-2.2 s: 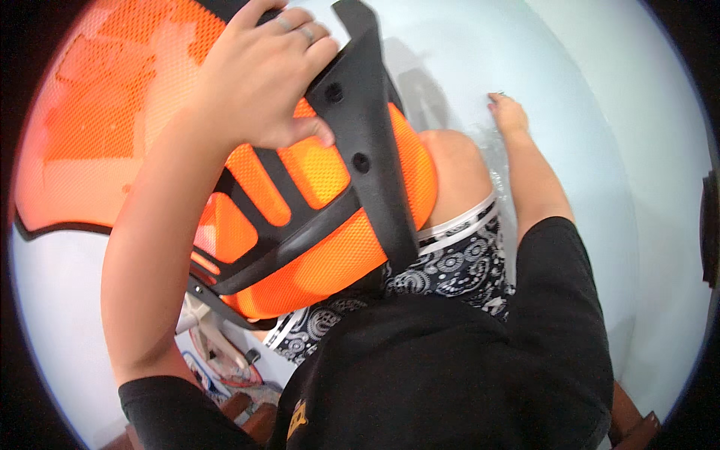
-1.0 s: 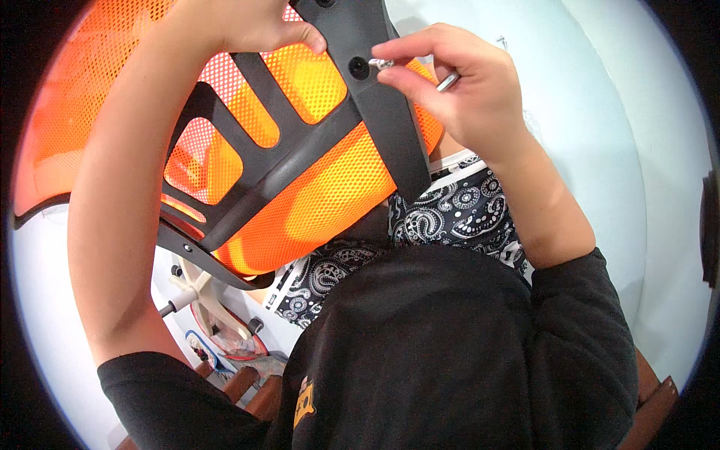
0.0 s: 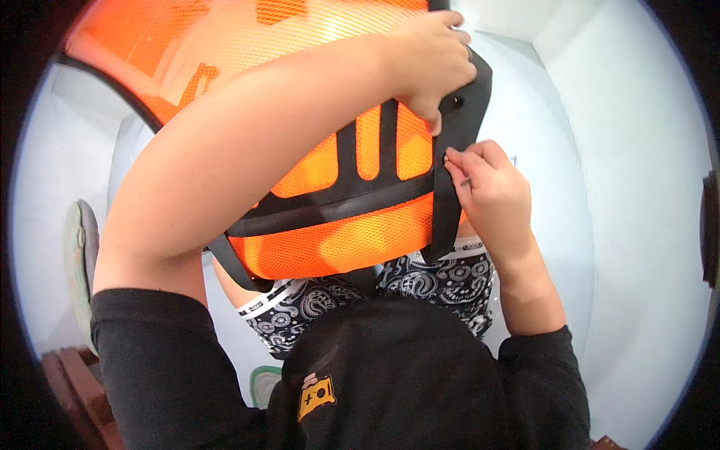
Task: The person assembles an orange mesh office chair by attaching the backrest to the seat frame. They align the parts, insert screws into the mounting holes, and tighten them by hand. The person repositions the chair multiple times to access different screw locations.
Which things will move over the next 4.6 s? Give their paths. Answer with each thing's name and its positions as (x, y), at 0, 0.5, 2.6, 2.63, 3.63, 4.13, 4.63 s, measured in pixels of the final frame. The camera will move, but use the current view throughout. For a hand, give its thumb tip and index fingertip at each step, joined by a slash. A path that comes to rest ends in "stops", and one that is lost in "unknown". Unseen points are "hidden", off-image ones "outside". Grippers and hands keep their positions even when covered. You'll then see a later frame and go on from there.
right hand: (453, 167)/(454, 159) (452, 165)/(461, 162) (467, 180)/(476, 175) (467, 179)/(477, 174) (456, 180)/(457, 171) (453, 174)/(459, 168) (452, 170)/(458, 169)

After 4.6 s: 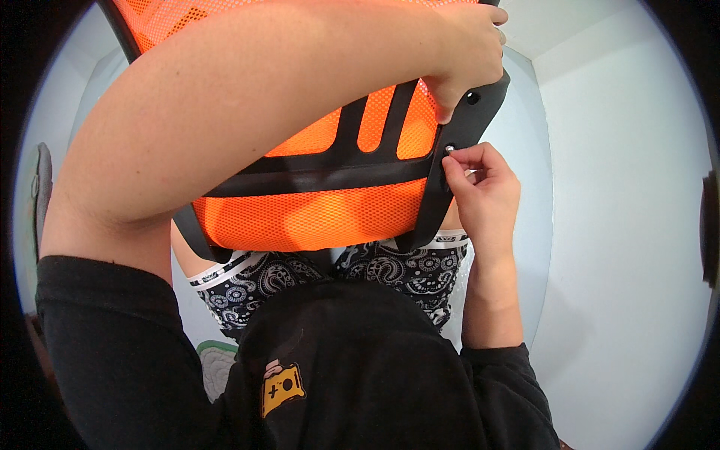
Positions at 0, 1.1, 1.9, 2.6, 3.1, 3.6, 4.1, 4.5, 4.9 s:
orange mesh office chair: (313, 97) (314, 98) (306, 96) (307, 97) (303, 99) (301, 92) (297, 92) stops
silver hex key: (469, 172) (428, 153) (466, 162) (461, 163) (457, 165) (450, 165) (449, 172) stops
right hand: (448, 161)/(454, 161) (439, 155)/(451, 148) (466, 166)/(472, 159) (461, 168)/(473, 167) (458, 171)/(470, 170) (454, 171)/(466, 173) (449, 178)/(460, 179) stops

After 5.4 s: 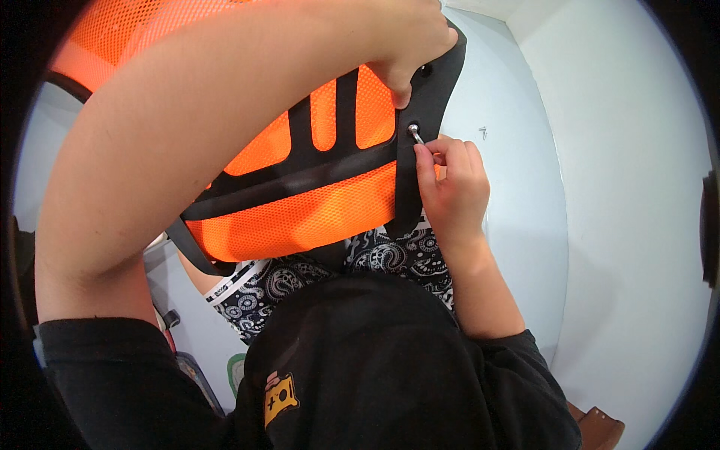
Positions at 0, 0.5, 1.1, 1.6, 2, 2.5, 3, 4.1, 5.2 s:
orange mesh office chair: (251, 106) (250, 108) (254, 105) (262, 97) (279, 84) (283, 87) (281, 84) (290, 89) (288, 88)
silver screw: (413, 128) (415, 128) (413, 131) (412, 134) (440, 136) (432, 139) (429, 137) (435, 144) (427, 133)
silver hex key: (420, 141) (416, 138) (427, 170) (426, 149) (439, 159) (431, 157) (425, 157) (434, 157) (412, 154)
left hand: (400, 96)/(406, 39) (401, 96)/(407, 38) (399, 97)/(406, 40) (396, 97)/(408, 35) (391, 93)/(406, 32) (391, 95)/(405, 35) (387, 91)/(403, 33) (385, 89)/(410, 23) (383, 84)/(421, 31)
right hand: (418, 153)/(430, 152) (403, 149)/(418, 147) (412, 161)/(413, 136) (414, 150)/(421, 142) (444, 147)/(445, 144) (437, 143)/(437, 147) (432, 144)/(434, 145) (446, 142)/(439, 142) (422, 138)/(425, 139)

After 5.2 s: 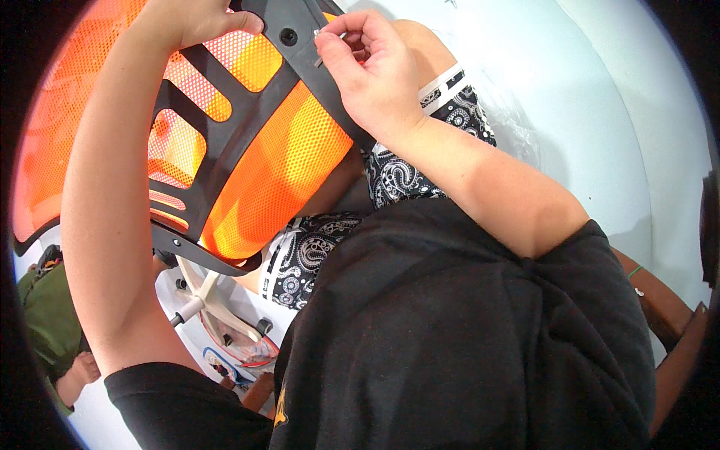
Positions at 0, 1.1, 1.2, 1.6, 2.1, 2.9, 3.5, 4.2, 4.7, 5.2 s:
orange mesh office chair: (180, 103) (170, 118) (169, 118) (161, 117) (172, 103) (170, 104) (172, 103) (171, 105) (164, 121) (165, 123)
silver screw: (317, 33) (297, 37) (295, 36) (309, 18) (314, 8) (305, 17) (298, 27) (289, 35) (294, 35) (300, 36)
silver hex key: (319, 62) (328, 46) (326, 45) (338, 29) (339, 24) (330, 35) (325, 43) hidden hidden hidden
right hand: (314, 41)/(323, 39) (301, 31)/(305, 28) (299, 32)/(304, 29) (312, 13)/(317, 14) (319, 6)/(325, 6) (310, 15)/(313, 16) (303, 23)/(308, 22) (298, 34)/(303, 33) (300, 30)/(310, 22) (315, 11)/(313, 5)

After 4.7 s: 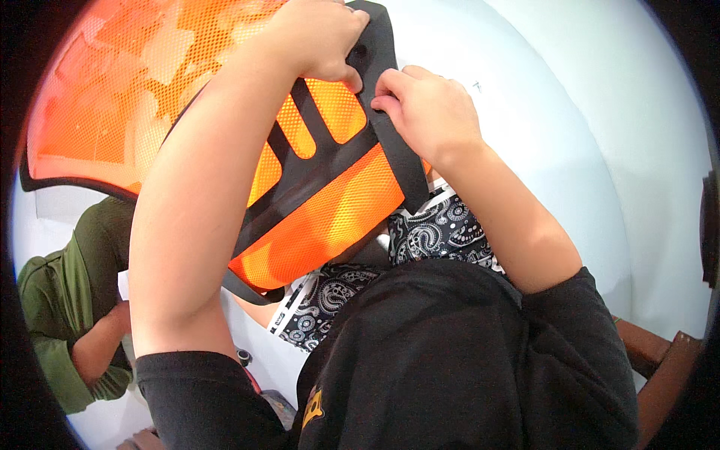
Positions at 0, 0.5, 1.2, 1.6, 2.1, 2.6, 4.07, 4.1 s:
orange mesh office chair: (238, 137) (238, 139) (239, 139) (239, 141) (238, 139) (238, 142) (238, 137) (249, 128)
silver hex key: hidden hidden (385, 108) (384, 109) (384, 112) (375, 145) hidden hidden
left hand: (352, 84)/(341, 36) (354, 83)/(337, 39) (352, 86)/(338, 36) (353, 87)/(340, 39) (353, 88)/(341, 36) (355, 86)/(337, 42) (192, 275)/(204, 218) (207, 271)/(220, 227)
right hand: (379, 100)/(387, 95) (397, 89)/(395, 82) (393, 107)/(388, 103) (392, 114)/(397, 110) (388, 117)/(398, 113) (369, 118)/(380, 117) (383, 166)/(392, 100) (387, 162)/(397, 97)

